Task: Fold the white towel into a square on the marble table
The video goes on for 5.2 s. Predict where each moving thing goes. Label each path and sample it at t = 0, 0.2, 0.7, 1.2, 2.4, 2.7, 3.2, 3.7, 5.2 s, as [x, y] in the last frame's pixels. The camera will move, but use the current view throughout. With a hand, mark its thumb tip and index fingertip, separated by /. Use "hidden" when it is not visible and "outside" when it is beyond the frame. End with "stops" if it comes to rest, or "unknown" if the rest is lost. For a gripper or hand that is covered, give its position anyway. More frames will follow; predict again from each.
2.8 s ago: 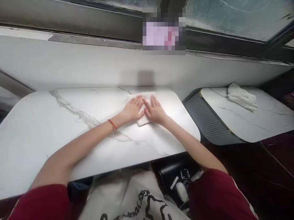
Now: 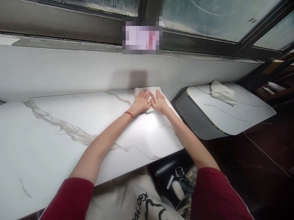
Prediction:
folded white towel: [148, 100] [146, 98] [144, 102] [145, 142] [115, 102] [115, 101] [117, 109] [110, 154] [74, 108]
left hand: [150, 102]/[149, 93] [147, 99]/[146, 91] [145, 105]/[144, 96] [146, 148]/[145, 132] [113, 105]/[114, 96] [112, 103]/[114, 95] [113, 113]/[115, 103] [107, 142]/[103, 146] [72, 117]/[75, 108]
right hand: [151, 100]/[150, 92] [148, 97]/[148, 90] [146, 103]/[146, 95] [146, 145]/[145, 129] [115, 103]/[116, 94] [114, 102]/[115, 93] [115, 111]/[117, 101] [118, 153]/[114, 146] [87, 111]/[81, 106]

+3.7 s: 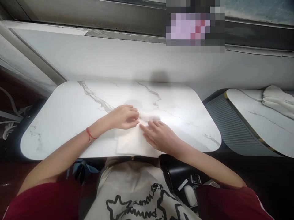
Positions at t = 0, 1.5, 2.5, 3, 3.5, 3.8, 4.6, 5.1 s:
folded white towel: [138, 133] [112, 90] [84, 130] [67, 113] [94, 92] [98, 98] [105, 134] [125, 95]
left hand: [138, 121]/[133, 124] [110, 96]/[112, 90] unknown
right hand: [145, 134]/[141, 127] [121, 94]/[116, 90] [91, 139]/[86, 132] [74, 122]/[65, 115] [101, 99]/[95, 94] [111, 105]/[104, 103] [116, 140]/[119, 139] [135, 98]/[132, 100]

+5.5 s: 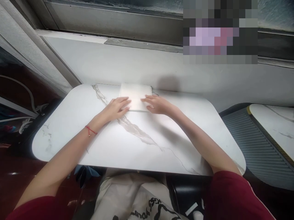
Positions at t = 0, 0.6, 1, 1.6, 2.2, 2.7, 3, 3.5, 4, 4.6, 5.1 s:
folded white towel: [136, 98] [140, 136] [140, 150] [148, 108] [157, 104] [175, 127] [205, 147] [200, 123] [176, 100] [176, 102] [166, 142]
left hand: [129, 107]/[132, 102] [139, 133]/[141, 129] [134, 151]/[140, 142] [142, 114]/[145, 107] [156, 109]/[157, 100] [174, 134]/[177, 122] [199, 156]/[204, 144] [194, 130]/[199, 121] [174, 104]/[177, 96] [175, 109]/[176, 103] [165, 143]/[161, 139]
right hand: [149, 106]/[141, 100] [147, 135]/[152, 139] [147, 157]/[137, 144] [149, 111]/[148, 103] [163, 108]/[160, 100] [182, 132]/[179, 123] [208, 151]/[212, 144] [202, 124]/[206, 118] [179, 100]/[180, 92] [180, 104]/[179, 101] [174, 148]/[168, 136]

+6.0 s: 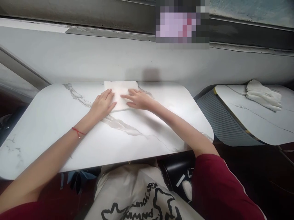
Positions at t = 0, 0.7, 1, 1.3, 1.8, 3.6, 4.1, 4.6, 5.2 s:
folded white towel: [120, 96] [114, 98] [112, 119] [96, 134] [81, 118] [76, 122] [99, 93] [98, 107] [105, 147]
left hand: [115, 102]/[116, 95] [109, 100]/[108, 100] [110, 113]/[104, 113] [100, 127]/[89, 122] [81, 111]/[71, 110] [82, 109]/[69, 111] [92, 100]/[93, 93] [94, 103]/[88, 107] [105, 142]/[98, 137]
right hand: [128, 103]/[122, 96] [120, 104]/[117, 101] [120, 119]/[119, 121] [111, 142]/[106, 141] [98, 120]/[91, 121] [92, 125]/[89, 128] [110, 97]/[104, 96] [112, 112]/[106, 111] [114, 151]/[105, 147]

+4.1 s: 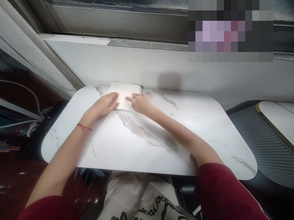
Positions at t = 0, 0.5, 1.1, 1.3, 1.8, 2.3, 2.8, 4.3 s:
folded white towel: [125, 97] [123, 110] [127, 151] [131, 141] [144, 104] [148, 100] [146, 97] [184, 151]
left hand: [119, 103]/[119, 96] [121, 106]/[115, 109] [128, 146]/[122, 139] [135, 131]/[127, 129] [139, 112]/[140, 104] [151, 99]/[149, 94] [151, 95]/[149, 91] [188, 158]/[182, 146]
right hand: [135, 102]/[128, 99] [136, 116]/[129, 115] [136, 158]/[127, 151] [138, 144]/[131, 139] [149, 109]/[142, 104] [156, 101]/[152, 98] [157, 98]/[150, 91] [194, 153]/[185, 141]

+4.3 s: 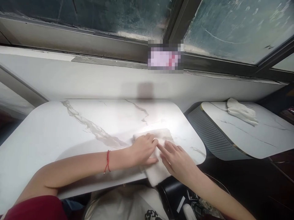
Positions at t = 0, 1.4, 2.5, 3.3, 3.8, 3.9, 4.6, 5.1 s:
folded white towel: [155, 154] [154, 112] [178, 123] [162, 105] [159, 136] [159, 144] [151, 127] [143, 114]
left hand: [158, 160]/[153, 150] [156, 118]/[153, 108] [180, 131]/[176, 119] [164, 110]/[161, 102] [160, 144]/[158, 130] [160, 153]/[158, 137] [152, 133]/[149, 122] [144, 118]/[143, 110]
right hand: [163, 154]/[156, 145] [158, 113]/[155, 107] [185, 124]/[179, 119] [167, 108]/[164, 102] [166, 137]/[160, 130] [167, 144]/[160, 136] [156, 127]/[152, 121] [147, 115]/[145, 108]

